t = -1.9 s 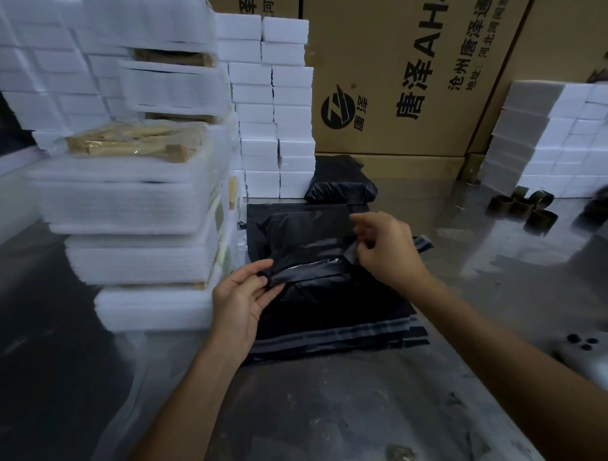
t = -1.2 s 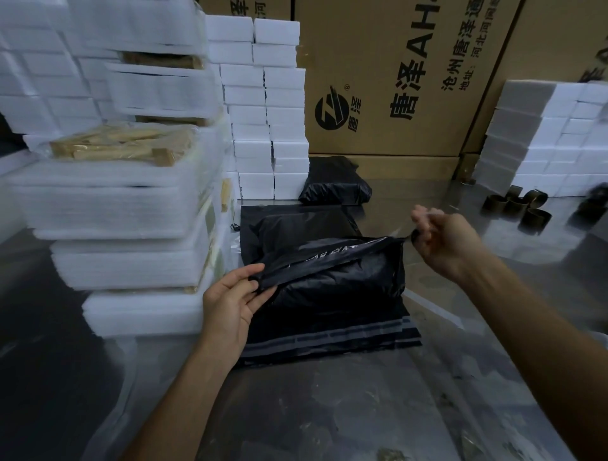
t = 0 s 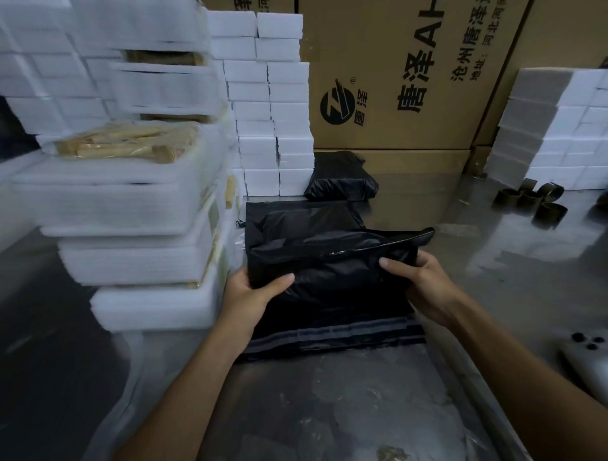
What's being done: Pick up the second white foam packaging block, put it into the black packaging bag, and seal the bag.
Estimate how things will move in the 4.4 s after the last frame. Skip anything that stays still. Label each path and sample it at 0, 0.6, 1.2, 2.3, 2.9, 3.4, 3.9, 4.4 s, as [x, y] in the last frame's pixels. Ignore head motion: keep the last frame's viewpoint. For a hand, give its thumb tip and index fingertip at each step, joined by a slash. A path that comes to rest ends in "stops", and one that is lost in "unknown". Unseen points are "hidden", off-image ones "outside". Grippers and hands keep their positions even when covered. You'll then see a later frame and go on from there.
filled black packaging bag: [325, 255] [325, 249] [326, 248] [323, 243] [315, 236] [315, 240] [323, 244] [323, 243]
left hand: [296, 276]/[282, 259] [259, 235]/[270, 232] [253, 232]/[256, 252] [266, 229]/[269, 220] [312, 227]/[308, 211] [303, 221]/[274, 217] [307, 218]/[276, 222] [329, 250]/[275, 234]
right hand: [380, 263]/[375, 254] [379, 230]/[378, 230] [381, 212]/[374, 214] [387, 222]/[389, 218] [320, 227]/[327, 208] [326, 226]/[347, 216] [337, 245]/[355, 234] [330, 294]/[345, 254]

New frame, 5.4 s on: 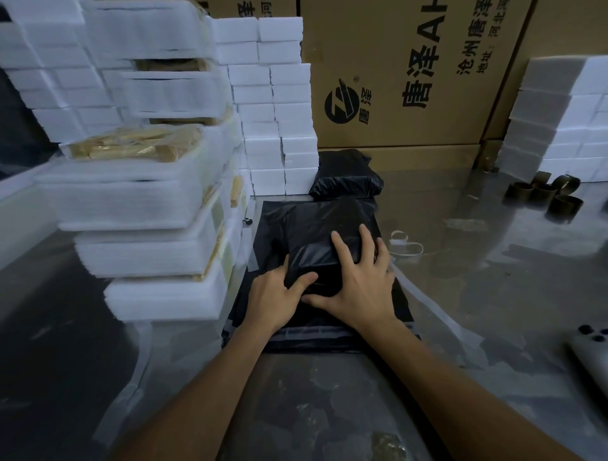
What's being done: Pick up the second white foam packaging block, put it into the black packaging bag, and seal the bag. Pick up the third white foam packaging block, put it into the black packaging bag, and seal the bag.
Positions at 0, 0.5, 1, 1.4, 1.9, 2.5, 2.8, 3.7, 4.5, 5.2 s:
filled black packaging bag: [325, 240] [325, 240] [329, 228] [351, 190] [365, 165] [345, 150] [339, 146] [348, 144] stops
left hand: [315, 269]/[304, 268] [316, 278]/[303, 258] [334, 236]/[306, 249] [343, 216]/[326, 220] [320, 261]/[307, 243] [318, 258]/[306, 242] [318, 257]/[306, 241] [313, 255]/[302, 244] [309, 283]/[284, 261] [296, 280]/[286, 267]
right hand: [303, 296]/[337, 232] [310, 287]/[337, 230] [326, 273]/[349, 224] [370, 207]/[404, 219] [385, 174]/[407, 189] [363, 149]/[379, 164] [354, 166]/[373, 161] [331, 261]/[338, 242] [329, 261]/[334, 249] [142, 157]/[168, 179]

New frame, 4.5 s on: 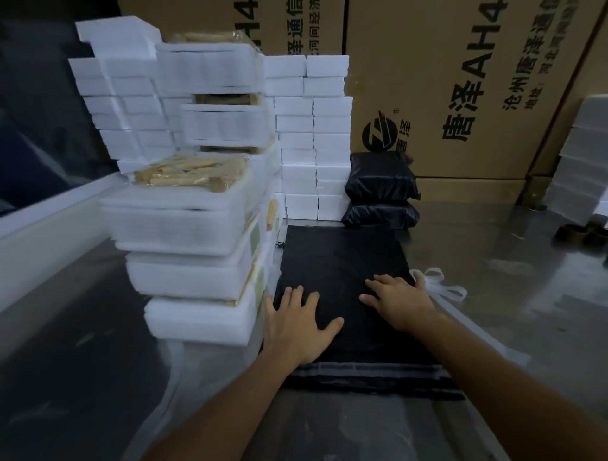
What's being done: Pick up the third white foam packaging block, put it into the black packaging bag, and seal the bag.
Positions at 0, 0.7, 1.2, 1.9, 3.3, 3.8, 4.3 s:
white foam block with wooden frame: [181, 207] [180, 207] [344, 206] [413, 271] [407, 263] [407, 273] [402, 314]
black packaging bag: [347, 295] [347, 295] [347, 295] [346, 310] [356, 311] [354, 318] [334, 338]
left hand: [340, 316]/[315, 289] [326, 311]/[316, 296] [329, 309]/[313, 287] [353, 360]/[344, 335] [329, 329]/[338, 336] [318, 277]/[317, 284] [347, 266]/[364, 239]
right hand: [360, 294]/[366, 280] [196, 187]/[216, 206] [392, 230]/[362, 222] [471, 278]/[445, 273] [489, 274]/[446, 264] [488, 276]/[462, 276] [481, 288]/[470, 298]

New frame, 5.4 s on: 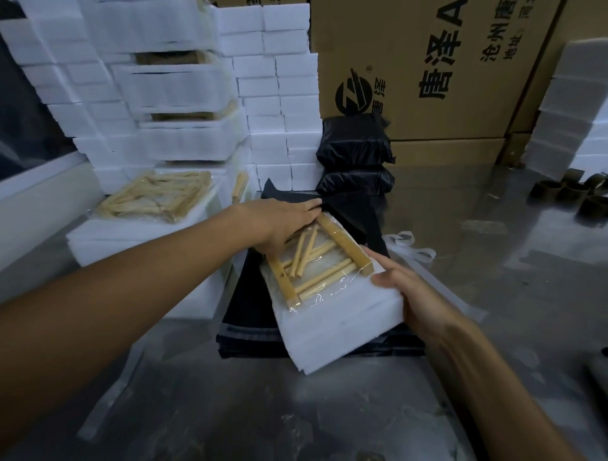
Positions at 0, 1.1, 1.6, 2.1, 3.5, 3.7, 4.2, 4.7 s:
white foam block with wooden frame: [331, 290] [328, 286] [322, 295] [328, 290] [324, 267] [322, 268] [318, 254] [318, 249]
black packaging bag: [328, 238] [317, 228] [313, 237] [316, 235] [308, 224] [304, 224] [304, 220] [306, 215]
left hand: [274, 240]/[326, 200] [274, 255]/[293, 231] [276, 351]/[285, 272] [293, 342]/[272, 283] [301, 314]/[266, 298] [307, 315]/[272, 271] [301, 278]/[266, 290] [317, 281]/[274, 259]
right hand: [375, 282]/[350, 247] [328, 230]/[332, 236] [356, 322]/[343, 254] [357, 334]/[351, 259] [342, 246]/[335, 224] [332, 254]/[327, 250] [344, 274]/[353, 256] [353, 226]/[364, 219]

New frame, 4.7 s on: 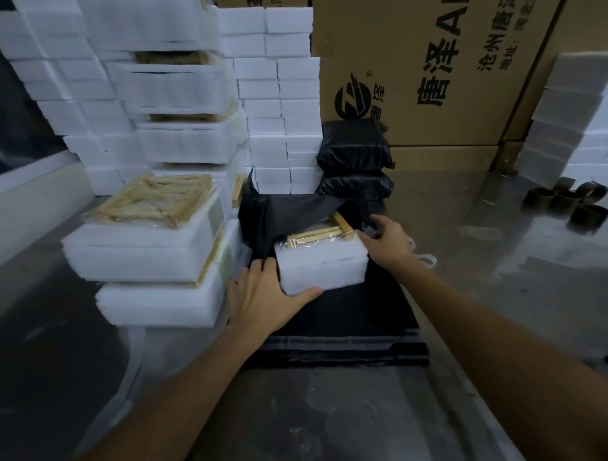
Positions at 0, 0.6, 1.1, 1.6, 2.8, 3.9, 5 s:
white foam block with wooden frame: [321, 255] [332, 270] [312, 272] hidden hidden hidden hidden
black packaging bag: [309, 221] [320, 237] [315, 237] [313, 242] [309, 250] [307, 252] [328, 270]
left hand: [321, 288]/[276, 264] [320, 257]/[277, 266] [268, 282]/[272, 285] [352, 284]/[339, 270] [311, 298]/[328, 293] [333, 284]/[325, 284] [334, 246]/[295, 211]
right hand: [355, 232]/[365, 225] [366, 298]/[372, 305] [315, 271]/[336, 218] [351, 250]/[331, 236] [331, 259]/[321, 216] [340, 256]/[322, 236] [342, 237]/[363, 217]

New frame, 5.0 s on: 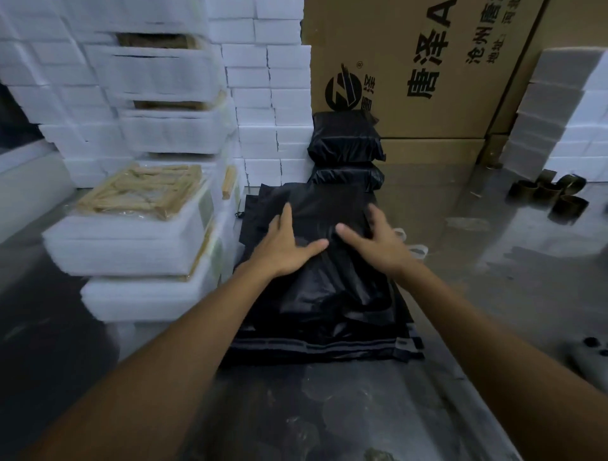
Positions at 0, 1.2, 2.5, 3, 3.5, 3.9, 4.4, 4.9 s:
left hand: [327, 237]/[287, 203] [328, 190]/[313, 189] [321, 213]/[282, 201] [310, 243]/[278, 211] [270, 264]/[268, 266] [250, 294]/[281, 276] [267, 271]/[273, 278] [277, 296]/[295, 248]
right hand: [335, 228]/[356, 209] [328, 197]/[324, 202] [336, 182]/[335, 205] [342, 227]/[350, 214] [354, 260]/[371, 260] [373, 270]/[360, 266] [374, 297]/[361, 265] [377, 294]/[367, 275]

